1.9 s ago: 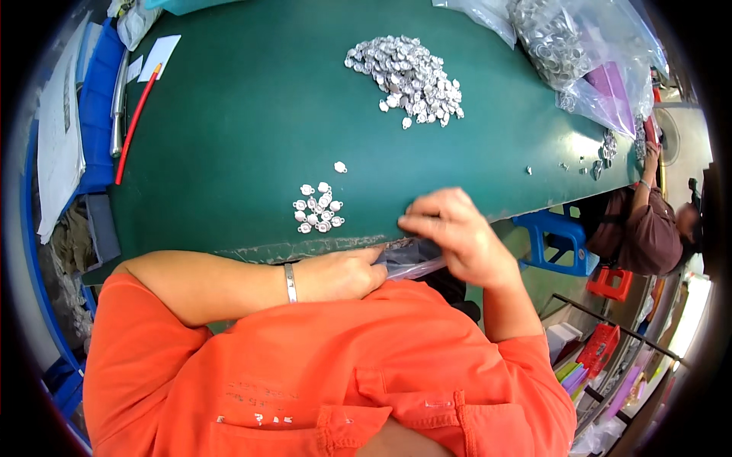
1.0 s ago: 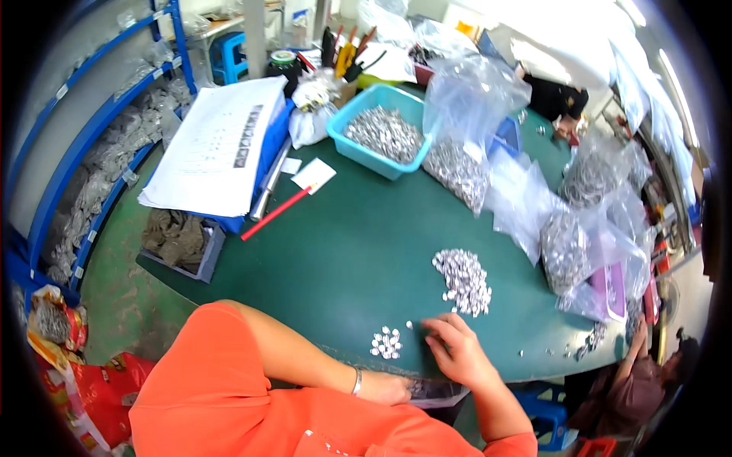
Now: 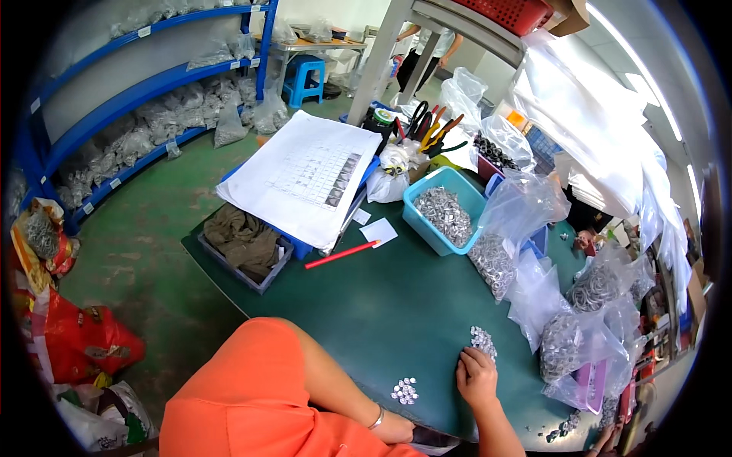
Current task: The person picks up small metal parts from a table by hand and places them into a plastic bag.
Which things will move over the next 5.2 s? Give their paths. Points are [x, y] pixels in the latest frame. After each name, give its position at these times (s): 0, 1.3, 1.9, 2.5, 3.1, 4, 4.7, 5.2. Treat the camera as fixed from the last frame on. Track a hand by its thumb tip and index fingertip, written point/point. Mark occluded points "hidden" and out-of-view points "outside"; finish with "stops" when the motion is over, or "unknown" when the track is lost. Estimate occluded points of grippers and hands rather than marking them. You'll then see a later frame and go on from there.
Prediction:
clear plastic zip bag: [435, 440] [422, 450] [419, 448] [419, 446] [414, 445] [411, 445] [406, 444] [405, 444]
heap of small metal parts: [483, 343] [474, 369] stops
left hand: [392, 447]/[395, 441] [379, 449]/[380, 444] stops
right hand: [462, 362]/[463, 356] outside [466, 415]/[466, 410] [459, 420]/[464, 416] [449, 436]/[450, 430] [440, 425]/[446, 420] [432, 423]/[442, 420] [431, 423]/[434, 414]

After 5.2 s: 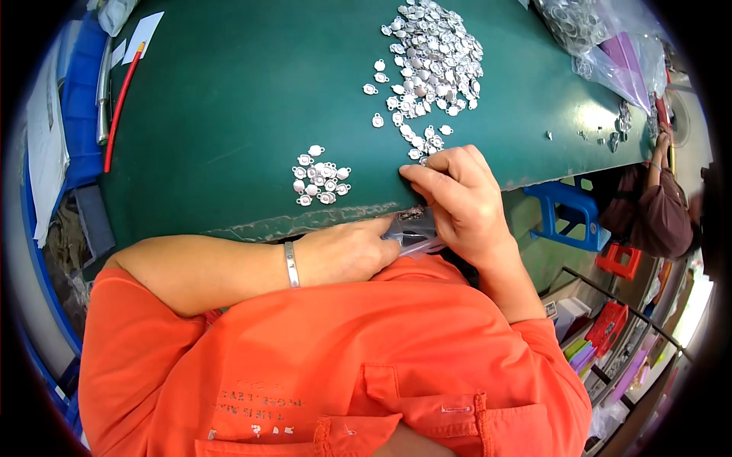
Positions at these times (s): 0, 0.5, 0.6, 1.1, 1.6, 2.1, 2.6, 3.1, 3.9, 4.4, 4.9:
clear plastic zip bag: [414, 233] [419, 231] [419, 231] [426, 230] [426, 229] [425, 229] [428, 227] [434, 229] [436, 225] [427, 230] [434, 227]
right hand: [426, 187]/[417, 174] [444, 196]/[440, 184] [443, 199]/[439, 187] [440, 201]/[458, 197] [445, 162]/[451, 152] [447, 164]/[454, 153] [453, 192]/[460, 187] [463, 154]/[463, 147] [467, 162]/[472, 156] [437, 169]/[436, 156] [469, 168]/[472, 153]

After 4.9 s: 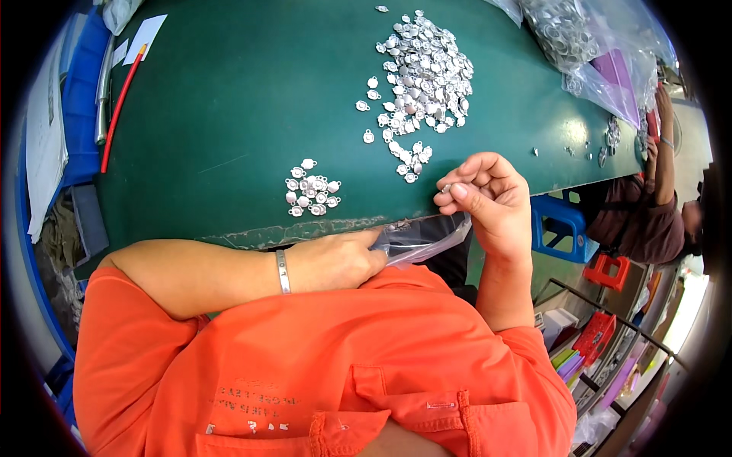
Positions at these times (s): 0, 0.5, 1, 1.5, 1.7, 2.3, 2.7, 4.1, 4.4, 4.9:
right hand: [456, 184]/[459, 170] [450, 187]/[431, 172] [462, 185]/[462, 178] [443, 209]/[444, 193] [435, 206]/[437, 197] [437, 210]/[435, 204] [446, 186]/[451, 179] [418, 169]/[427, 165] [437, 195]/[447, 190] [441, 177]/[447, 175]

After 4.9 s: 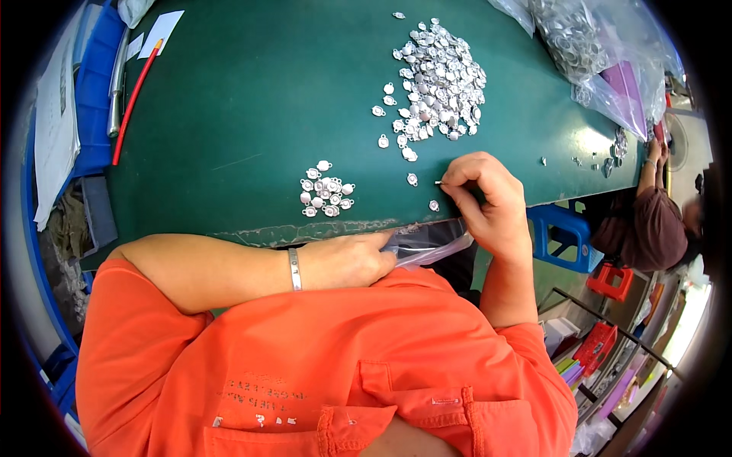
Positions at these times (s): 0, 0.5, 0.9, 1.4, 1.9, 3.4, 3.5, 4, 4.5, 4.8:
small round metal part: [383, 142] [383, 142] [383, 142] [383, 142] [383, 142] [383, 142] [383, 142] [383, 142] [418, 187] [450, 179]
right hand: [451, 182]/[457, 181] [424, 179]/[430, 179] [461, 230]/[427, 222] [463, 186]/[442, 166] [446, 179]/[448, 177] [467, 205]/[470, 203] [456, 201]/[456, 198] [448, 191]/[455, 190] [431, 189]/[439, 184] [461, 182]/[456, 172]

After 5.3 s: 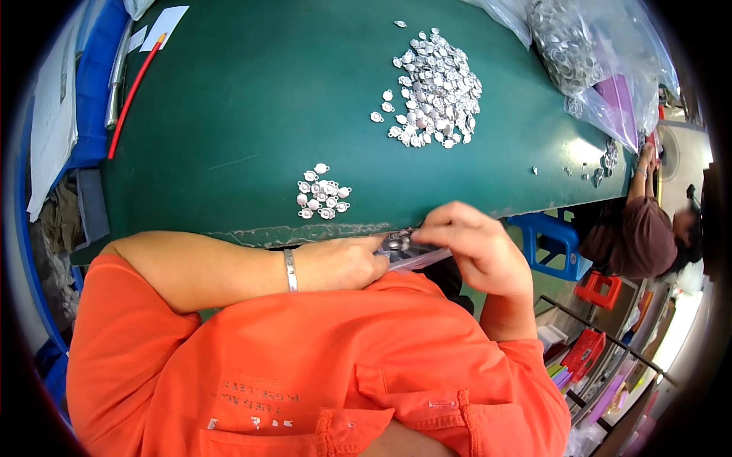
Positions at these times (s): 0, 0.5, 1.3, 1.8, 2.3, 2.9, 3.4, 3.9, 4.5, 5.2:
small round metal part: hidden hidden [428, 193] [428, 193] [428, 193] [428, 193] [430, 194] [442, 187] [442, 187] [455, 203]
small round metal part: hidden hidden [441, 175] [444, 182] [447, 189] [450, 197] hidden hidden hidden hidden
small round metal part: hidden hidden [420, 187] [420, 187] [420, 187] [420, 187] [420, 187] [443, 199] [443, 210] hidden
right hand: [450, 252]/[418, 240] [454, 181]/[434, 167] [444, 191]/[460, 178] [433, 176]/[433, 169] [464, 194]/[460, 187] [443, 195]/[465, 170] [438, 196]/[441, 192] [450, 203]/[456, 194] [450, 213]/[462, 206] [451, 204]/[468, 191]

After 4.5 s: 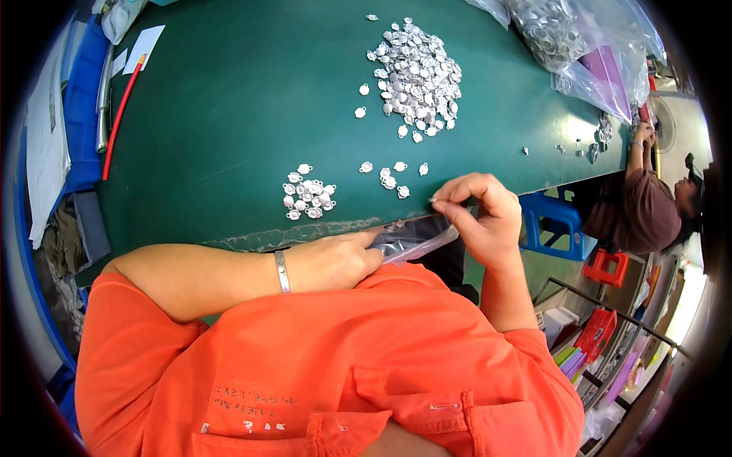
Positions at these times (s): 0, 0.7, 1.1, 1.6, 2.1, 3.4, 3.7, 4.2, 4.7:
small round metal part: [403, 192] [403, 192] [403, 192] [403, 192] [403, 192] [403, 192] [403, 192] [423, 205] hidden
small round metal part: [400, 166] [400, 166] [400, 169] [401, 188] [428, 170] [439, 182] hidden hidden hidden
small round metal part: [423, 169] [437, 190] hidden hidden hidden hidden hidden hidden hidden
small round metal part: [389, 183] [389, 183] [389, 183] [389, 183] [389, 183] [389, 183] [389, 183] [389, 183] [404, 186]
right hand: [440, 201]/[451, 193] [439, 193]/[455, 177] [414, 179]/[408, 167] [414, 195]/[415, 190] [438, 177]/[441, 172] [444, 186]/[455, 173] [427, 203]/[425, 196] [433, 208]/[444, 204] [415, 188]/[421, 185]

